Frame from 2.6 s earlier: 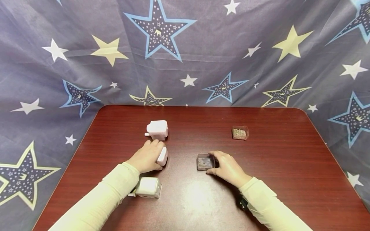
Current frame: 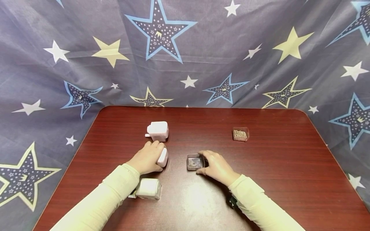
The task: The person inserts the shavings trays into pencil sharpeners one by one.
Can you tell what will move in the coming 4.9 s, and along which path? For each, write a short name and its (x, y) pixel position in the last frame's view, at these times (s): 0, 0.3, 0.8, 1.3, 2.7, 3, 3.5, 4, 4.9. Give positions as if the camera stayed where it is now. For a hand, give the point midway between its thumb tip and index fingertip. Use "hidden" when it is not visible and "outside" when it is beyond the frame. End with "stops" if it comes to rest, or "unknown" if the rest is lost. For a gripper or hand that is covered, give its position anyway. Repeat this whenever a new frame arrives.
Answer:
empty dark transparent shavings tray: (196, 162) (195, 161) (191, 161) (188, 162) (180, 162) (179, 162) (177, 161) (177, 161) (173, 161)
right hand: (193, 161) (191, 159) (188, 160) (185, 161) (177, 161) (175, 161) (174, 160) (174, 161) (168, 160)

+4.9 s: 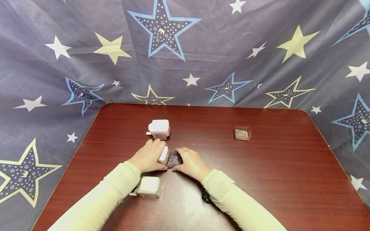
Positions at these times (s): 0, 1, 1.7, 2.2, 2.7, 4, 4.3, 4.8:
left hand: (161, 159) (159, 158) (160, 158) (159, 158) (158, 157) (163, 152) (164, 152) (168, 152)

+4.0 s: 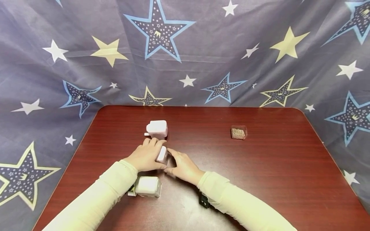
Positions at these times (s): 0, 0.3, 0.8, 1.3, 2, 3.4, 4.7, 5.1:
left hand: (161, 153) (162, 152) (166, 152) (168, 148) (164, 134) (159, 123) (156, 130) (156, 130)
right hand: (162, 158) (163, 156) (168, 155) (186, 147) (209, 134) (236, 131) (237, 132) (234, 131)

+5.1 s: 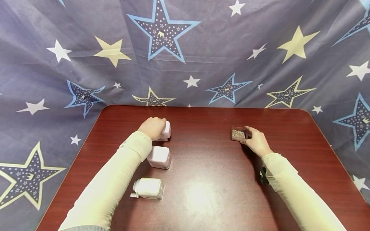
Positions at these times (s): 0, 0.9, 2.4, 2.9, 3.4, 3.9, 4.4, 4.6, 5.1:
pinkish transparent tray with pencil shavings: (239, 134) (228, 135) (215, 137) (211, 136) (207, 135) (204, 136) (202, 136) stops
right hand: (238, 133) (227, 134) (215, 135) (210, 135) (206, 134) (203, 134) (201, 134) stops

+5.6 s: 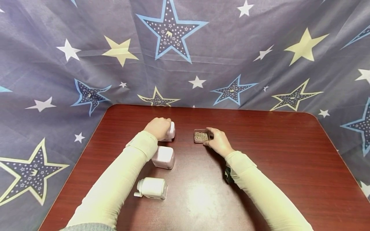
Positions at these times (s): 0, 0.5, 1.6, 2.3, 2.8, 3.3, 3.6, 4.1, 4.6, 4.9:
pinkish transparent tray with pencil shavings: (201, 136) (199, 136) (191, 135) (185, 136) (182, 136) (180, 135) stops
right hand: (200, 134) (198, 134) (190, 134) (184, 134) (180, 133) (177, 133) (176, 133) (175, 133) stops

